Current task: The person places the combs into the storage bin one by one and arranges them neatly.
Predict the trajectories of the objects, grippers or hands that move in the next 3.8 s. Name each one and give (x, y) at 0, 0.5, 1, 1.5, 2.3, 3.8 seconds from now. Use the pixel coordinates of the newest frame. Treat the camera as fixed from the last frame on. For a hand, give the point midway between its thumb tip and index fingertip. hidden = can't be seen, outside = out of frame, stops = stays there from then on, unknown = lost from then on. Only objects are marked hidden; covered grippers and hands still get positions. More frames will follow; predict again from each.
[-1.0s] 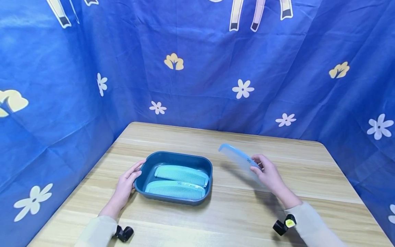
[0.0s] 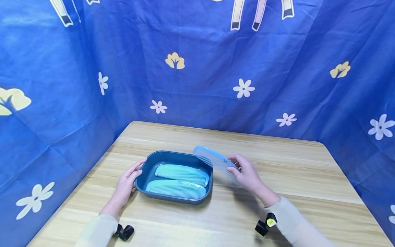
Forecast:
light blue plastic comb: (215, 159) (201, 157) (188, 157) (174, 163) (173, 177) (173, 187)
right hand: (217, 165) (203, 162) (191, 162) (178, 168) (173, 178) (172, 177)

